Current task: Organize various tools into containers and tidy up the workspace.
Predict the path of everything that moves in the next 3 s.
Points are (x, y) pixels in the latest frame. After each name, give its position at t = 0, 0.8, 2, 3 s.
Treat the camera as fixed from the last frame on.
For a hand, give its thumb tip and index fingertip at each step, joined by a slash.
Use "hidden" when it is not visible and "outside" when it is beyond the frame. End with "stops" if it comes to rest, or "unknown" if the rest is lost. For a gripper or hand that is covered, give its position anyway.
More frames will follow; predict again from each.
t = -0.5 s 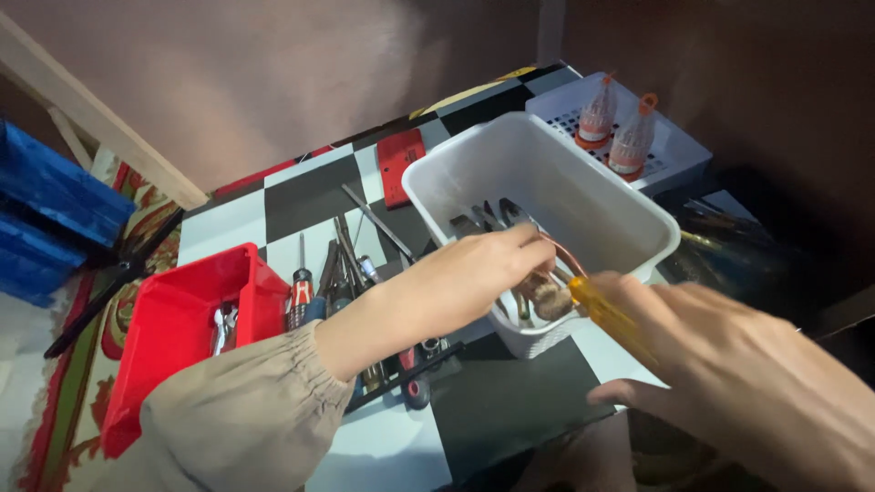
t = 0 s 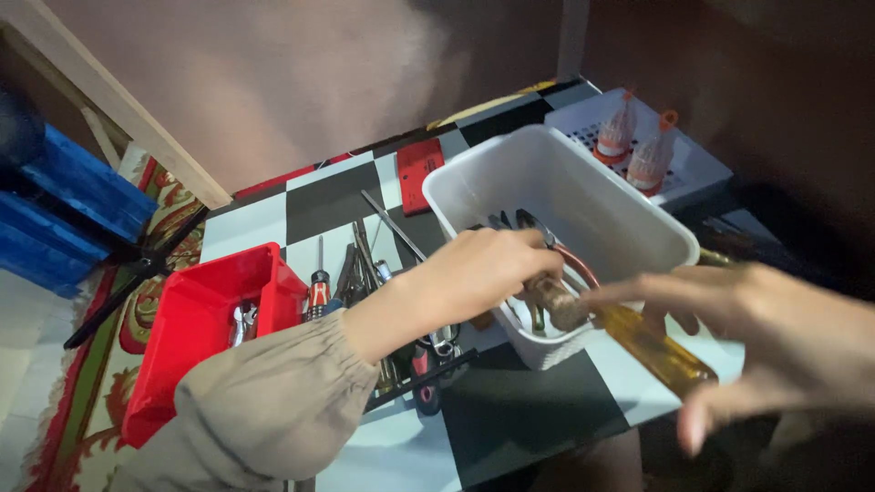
large yellow-handled screwdriver: (622, 325) (618, 316) (577, 299) (577, 299)
left hand: (525, 278)/(549, 272) (490, 278)/(532, 230) (346, 309)/(339, 301) (370, 354)/(354, 321)
right hand: (690, 424)/(603, 309) (683, 384)/(588, 282) (361, 333)/(371, 303) (370, 317)/(375, 301)

